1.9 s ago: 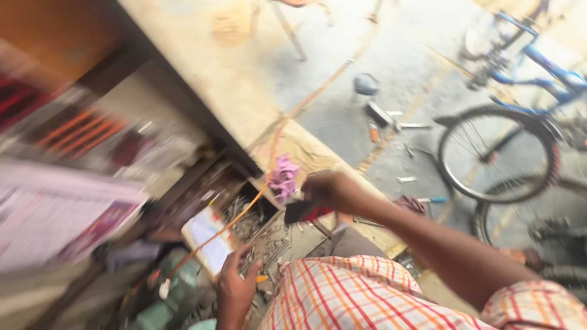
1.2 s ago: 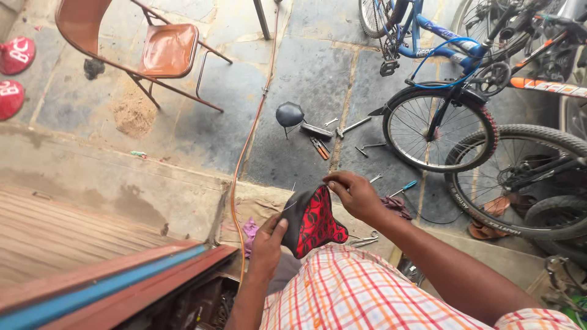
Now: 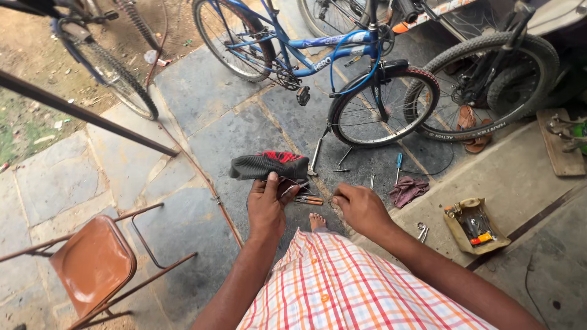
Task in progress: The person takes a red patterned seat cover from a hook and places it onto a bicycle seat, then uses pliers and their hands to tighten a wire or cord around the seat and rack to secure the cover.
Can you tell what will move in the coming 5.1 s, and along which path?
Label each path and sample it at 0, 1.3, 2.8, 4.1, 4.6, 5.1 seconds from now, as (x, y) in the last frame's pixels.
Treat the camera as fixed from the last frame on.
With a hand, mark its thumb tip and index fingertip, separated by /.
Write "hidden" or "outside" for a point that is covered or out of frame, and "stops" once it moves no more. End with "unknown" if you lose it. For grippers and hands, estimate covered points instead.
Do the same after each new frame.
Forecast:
red patterned seat cover: (270, 166) (348, 205) (295, 229) (211, 54) outside outside
metal pliers: hidden hidden hidden (268, 69) (285, 22) (288, 31)
left hand: (272, 175)/(278, 174) (342, 206)/(338, 207) (290, 226)/(285, 223) (198, 52)/(199, 51) outside outside
right hand: (334, 199)/(337, 196) (343, 307)/(342, 307) (340, 289)/(348, 286) (267, 74)/(266, 69) outside/(293, 6) (304, 15)/(304, 16)

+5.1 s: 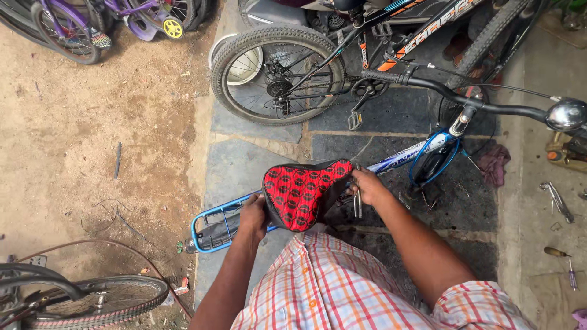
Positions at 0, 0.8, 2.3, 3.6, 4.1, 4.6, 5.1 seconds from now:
metal pliers: (357, 200) (297, 279) (278, 215) (264, 248) (230, 213) (229, 214) (225, 221)
left hand: (263, 193)/(269, 195) (258, 185)/(262, 189) (270, 174)/(276, 177) (308, 189)/(313, 168) (310, 191)/(314, 170) (307, 190)/(313, 170) (267, 152)/(267, 148)
right hand: (351, 169)/(350, 169) (301, 248)/(302, 247) (262, 206)/(297, 201) (262, 244)/(271, 252) (223, 219)/(242, 219) (225, 219)/(242, 223) (227, 214)/(248, 219)

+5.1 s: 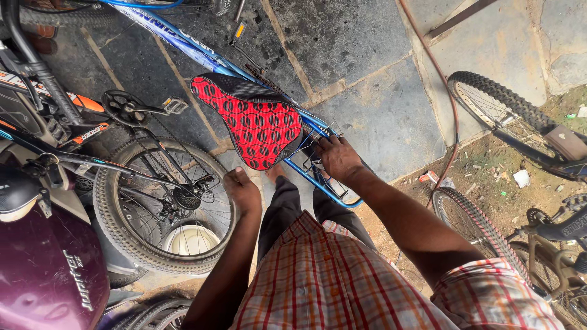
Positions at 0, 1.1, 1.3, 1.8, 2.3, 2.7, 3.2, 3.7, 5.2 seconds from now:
red patterned seat cover: (251, 119) (253, 119) (256, 118) (252, 119) (257, 132) (253, 140) (261, 139) (261, 133) (253, 133)
thin metal wire: hidden (304, 155) (295, 153) (288, 167) (281, 174) (287, 191) (292, 188) (290, 179) (303, 163)
left hand: (235, 169)/(234, 172) (235, 102)/(215, 116) (236, 101)/(213, 114) (237, 98)/(209, 103) (240, 107)/(216, 105) (241, 118)/(190, 87) (246, 164)/(263, 105) (244, 152)/(259, 101) (243, 105)/(243, 103)
right hand: (323, 173)/(318, 148) (298, 168)/(299, 165) (286, 159)/(283, 160) (290, 176)/(289, 175) (278, 195)/(275, 190) (294, 209)/(292, 204) (296, 204)/(296, 201) (290, 203)/(290, 199) (318, 168)/(313, 170)

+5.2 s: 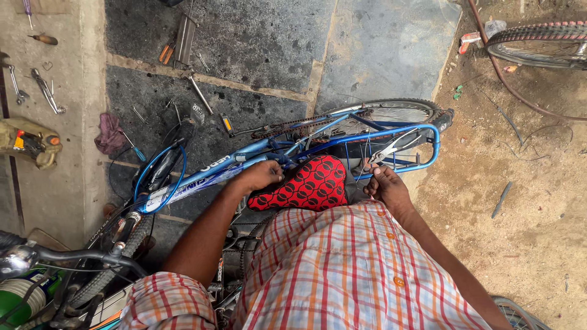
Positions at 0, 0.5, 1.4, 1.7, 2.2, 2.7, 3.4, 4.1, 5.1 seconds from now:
red patterned seat cover: (305, 185) (305, 186) (312, 186) (311, 185) (305, 185) (318, 185) (334, 196) (330, 197) (316, 183)
thin metal wire: (361, 176) (360, 177) (364, 189) (362, 195) (364, 192) (367, 196) (364, 204) (371, 197) (358, 193)
left hand: (281, 180)/(279, 177) (277, 177)/(281, 177) (288, 173)/(288, 173) (285, 170)/(280, 175) (270, 186)/(272, 188) (293, 174)/(295, 171) (365, 193)/(357, 185) (364, 198)/(364, 190) (333, 149)/(321, 156)
right hand: (376, 168)/(373, 174) (374, 171)/(372, 177) (379, 182)/(376, 185) (380, 189)/(376, 192) (386, 188)/(381, 191) (391, 191)/(387, 193) (388, 197)/(384, 201) (405, 187)/(399, 176) (382, 192)/(381, 192)

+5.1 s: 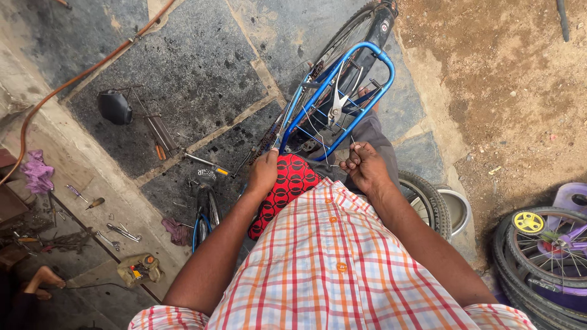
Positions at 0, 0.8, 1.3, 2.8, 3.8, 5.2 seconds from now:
thin metal wire: (331, 165) (335, 172) (337, 178) (342, 174) (345, 174) (336, 177)
left hand: (274, 148)/(276, 157) (270, 157)/(275, 164) (269, 154)/(275, 160) (269, 206)/(271, 203) (269, 186)/(272, 198) (327, 188)/(322, 171)
right hand: (354, 146)/(352, 148) (357, 154)/(356, 156) (357, 158)/(356, 160) (363, 155)/(360, 157) (362, 155)/(359, 158) (364, 161)/(362, 163)

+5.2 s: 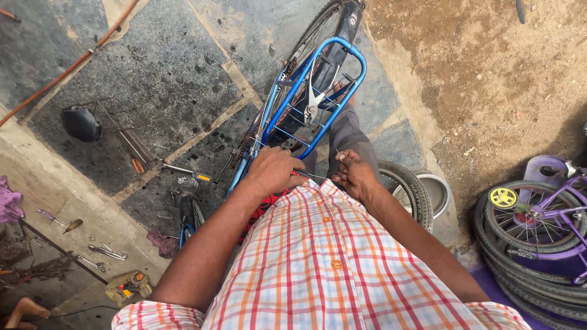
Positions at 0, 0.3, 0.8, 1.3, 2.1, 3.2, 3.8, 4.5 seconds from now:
red patterned seat cover: (272, 195) (275, 188) (272, 182) (261, 199) (258, 195) (266, 201) (275, 189) (270, 195)
thin metal wire: (316, 176) (321, 171) (321, 159) (251, 137) (234, 153) (246, 145) (250, 152) hidden
left hand: (306, 189)/(301, 173) (306, 185)/(302, 168) (307, 192)/(303, 167) (309, 191)/(299, 172) (309, 184)/(289, 159) (283, 217)/(272, 229) (291, 199)/(282, 189) (282, 198)/(272, 193)
right hand: (342, 157)/(340, 160) (343, 148)/(343, 151) (340, 122)/(339, 127) (255, 133)/(253, 138) (238, 148)/(239, 152) (258, 149)/(260, 153) (261, 151)/(260, 155) (264, 158)/(261, 166)

